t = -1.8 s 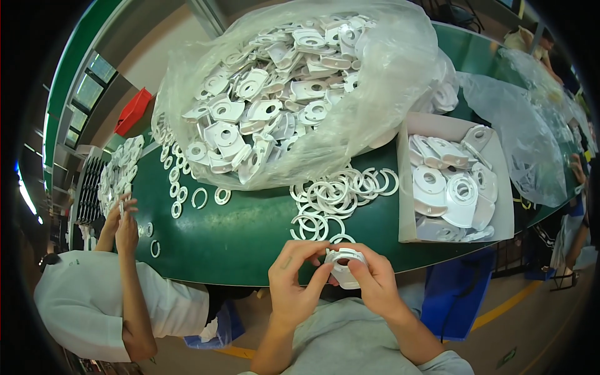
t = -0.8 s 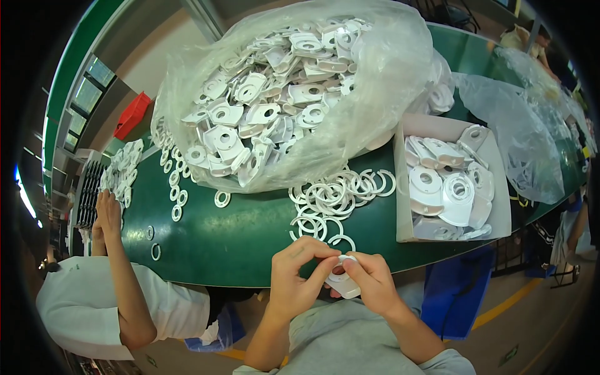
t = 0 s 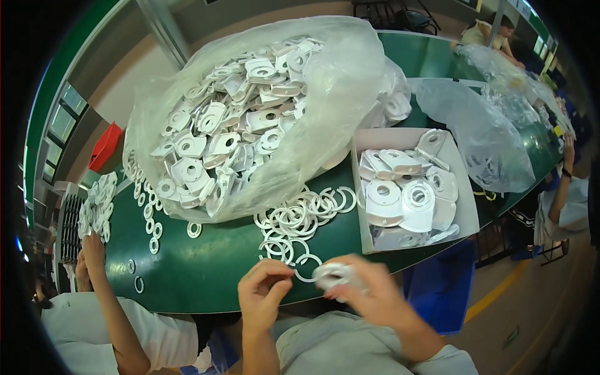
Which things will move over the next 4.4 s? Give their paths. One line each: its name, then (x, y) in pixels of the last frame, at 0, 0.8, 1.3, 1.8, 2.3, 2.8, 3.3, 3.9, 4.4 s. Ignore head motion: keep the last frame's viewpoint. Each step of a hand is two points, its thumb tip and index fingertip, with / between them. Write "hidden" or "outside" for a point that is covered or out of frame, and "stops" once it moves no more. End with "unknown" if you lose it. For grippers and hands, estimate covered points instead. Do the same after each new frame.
white plastic housing: (337, 277) (399, 151) stops
white plastic housing: hidden hidden (210, 167) (274, 197) (286, 219) (318, 259) (354, 293) (342, 304) (343, 300)
white round insert: hidden hidden hidden hidden hidden (494, 274) (344, 285) (339, 296) (337, 290)
white C-shaped ring: (307, 268) (307, 268) (307, 268) (307, 268) (307, 268) (307, 268) (307, 268) (307, 268) (324, 287)
small translucent plastic bag: (480, 131) (480, 131) (479, 138) (501, 149) (488, 148) stops
left hand: (291, 280)/(288, 274) (228, 191)/(223, 181) (196, 160)/(199, 163) (265, 203)/(260, 182) (289, 219)/(280, 193) (306, 255)/(304, 228) (337, 296)/(338, 270) (311, 288)/(308, 276) (310, 307)/(321, 298)
right hand: (338, 284)/(329, 267) (496, 184)/(486, 179) (463, 132)/(462, 127) (497, 151)/(498, 134) (503, 137)/(505, 132) (497, 259)/(498, 246) (348, 287)/(348, 259) (344, 300)/(331, 292) (356, 283)/(332, 282)

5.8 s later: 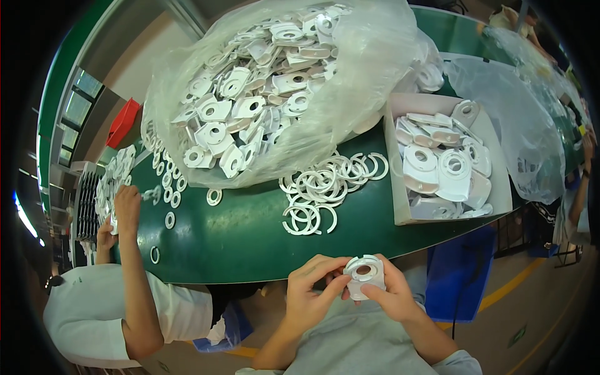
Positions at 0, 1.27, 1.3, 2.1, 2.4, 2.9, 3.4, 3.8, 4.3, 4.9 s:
white plastic housing: (365, 277) (353, 282) (351, 284) (347, 288) (346, 290) (348, 296) (349, 297) (344, 301) (348, 306) (349, 279)
white round insert: (364, 270) hidden hidden hidden hidden hidden hidden hidden hidden (347, 270)
white C-shaped ring: (361, 267) (353, 281) (351, 282) (348, 285) (346, 286) (346, 287) (347, 289) (341, 292) (343, 281) (346, 268)
left hand: (343, 277)/(346, 261) (341, 287)/(345, 273) (340, 288)/(345, 274) (337, 292)/(340, 278) (336, 295)/(339, 282) (334, 297)/(336, 283) (336, 297)/(338, 283) (330, 293)/(333, 282) (338, 309)/(338, 303) (347, 290)/(332, 255)
right hand: (362, 286)/(355, 266) (351, 288)/(345, 284) (350, 289)/(345, 285) (346, 290)/(344, 293) (346, 292)/(341, 295) (345, 292)/(340, 296) (345, 291)/(344, 296) (346, 292)/(340, 301) (352, 308)/(344, 296) (365, 274)/(344, 264)

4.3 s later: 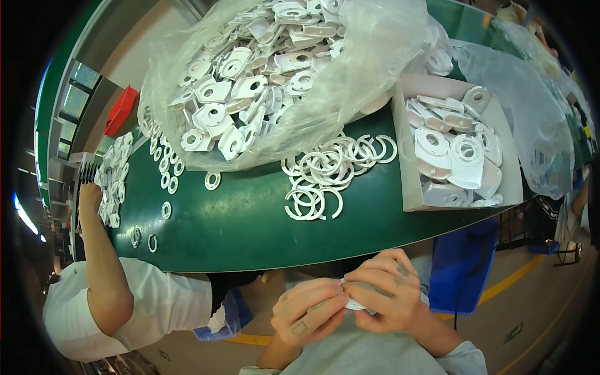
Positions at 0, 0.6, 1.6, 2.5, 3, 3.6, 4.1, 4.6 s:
white plastic housing: (354, 297) (355, 268) (440, 105) (431, 100) stops
white plastic housing: hidden hidden hidden (276, 69) (280, 172) (284, 216) (286, 220) (286, 222)
white C-shaped ring: (348, 270) (352, 256) hidden hidden hidden hidden hidden hidden
small translucent plastic bag: (525, 114) (525, 114) (525, 114) (515, 104) (526, 114) (523, 113) stops
left hand: (343, 299)/(343, 294) (351, 279)/(337, 242) (318, 218)/(322, 200) (271, 72)/(266, 68) (254, 171)/(259, 176) (261, 219)/(265, 222) (266, 220)/(270, 223) (267, 222)/(271, 225)
right hand: (358, 299)/(350, 286) (371, 262)/(348, 252) (454, 144)/(446, 101) (502, 90)/(500, 85) (479, 63)/(476, 59) (498, 89)/(499, 88) (509, 93)/(509, 92) (513, 100)/(517, 93)

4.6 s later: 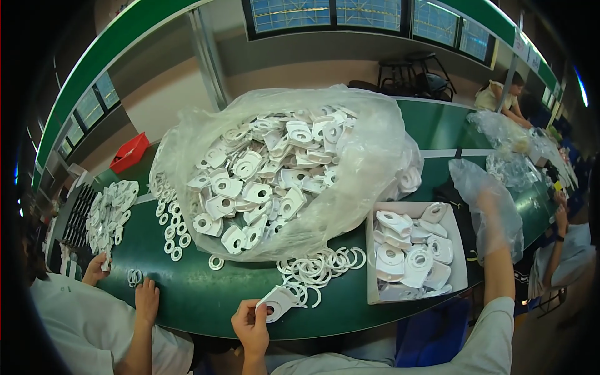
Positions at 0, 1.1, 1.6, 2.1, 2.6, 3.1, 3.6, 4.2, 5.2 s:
white plastic housing: (277, 304) (342, 329) (348, 331) (345, 345) (338, 337) (337, 339) (339, 345) (344, 340) (336, 352)
white round insert: hidden (426, 329) (338, 330) (341, 340) (335, 329) (335, 329) (338, 331) (343, 334) hidden
white C-shaped ring: hidden hidden hidden hidden (267, 276) (331, 329) (336, 335) (342, 331) (338, 342)
left hand: (262, 302)/(264, 304) (320, 316)/(330, 309) (332, 326)/(341, 309) (305, 323)/(307, 313) (265, 284)/(263, 280) (337, 317)/(338, 311) (343, 324)/(344, 318) (326, 335)/(332, 323) (327, 340)/(333, 333)
right hand: (481, 193)/(485, 185) (428, 330)/(424, 322) (340, 362)/(338, 334) (341, 344)/(333, 329) (345, 327)/(329, 322) (348, 347)/(329, 318) (338, 346)/(328, 320) (341, 341)/(339, 317) (337, 342)/(329, 349)

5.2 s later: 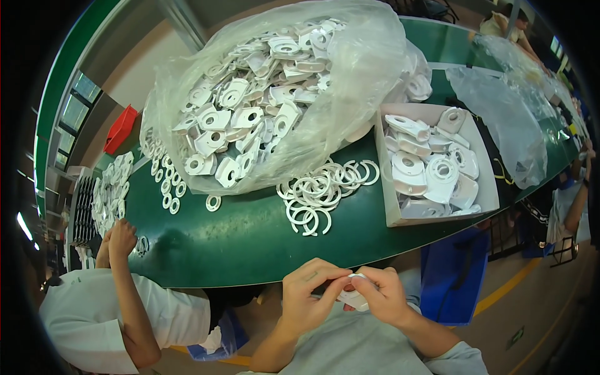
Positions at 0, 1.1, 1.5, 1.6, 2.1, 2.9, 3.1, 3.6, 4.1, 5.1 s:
white plastic housing: (354, 292) (356, 280) (355, 272) (356, 271) (490, 236) (487, 166) (429, 154) stops
white round insert: hidden (352, 273) (351, 262) (352, 262) (484, 226) hidden hidden hidden hidden hidden
white C-shaped ring: (354, 279) (352, 270) (351, 260) (352, 261) (485, 225) hidden hidden hidden hidden hidden
small translucent plastic bag: (502, 123) (502, 123) (502, 123) (502, 123) (502, 123) (502, 123) (502, 123) (503, 128) (502, 117) (489, 132)
left hand: (342, 278)/(347, 269) (337, 278)/(341, 265) (345, 279)/(338, 248) (347, 280)/(339, 248) (313, 271)/(312, 256) (286, 231)/(287, 220) (272, 165)/(273, 155) (291, 139)/(283, 128) (282, 141)/(277, 128) (256, 252)/(265, 236)
right hand: (354, 280)/(345, 289) (364, 277)/(352, 264) (362, 281)/(355, 257) (360, 279)/(354, 259) (491, 242)/(495, 209) (506, 162)/(495, 144) (521, 169)/(513, 157) (477, 92)/(473, 84) (465, 82)/(462, 72) (476, 96)/(479, 91)

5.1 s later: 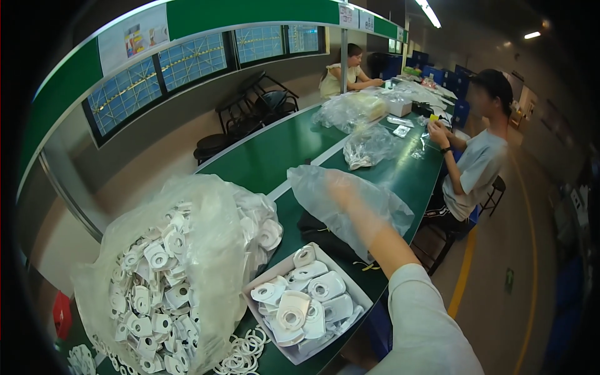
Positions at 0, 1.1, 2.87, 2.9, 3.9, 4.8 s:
white C-shaped ring: hidden hidden (226, 370) (222, 370) outside outside
left hand: outside outside/(271, 374) outside/(224, 374) outside outside outside
right hand: (324, 186)/(326, 178) outside/(292, 371) outside outside outside outside

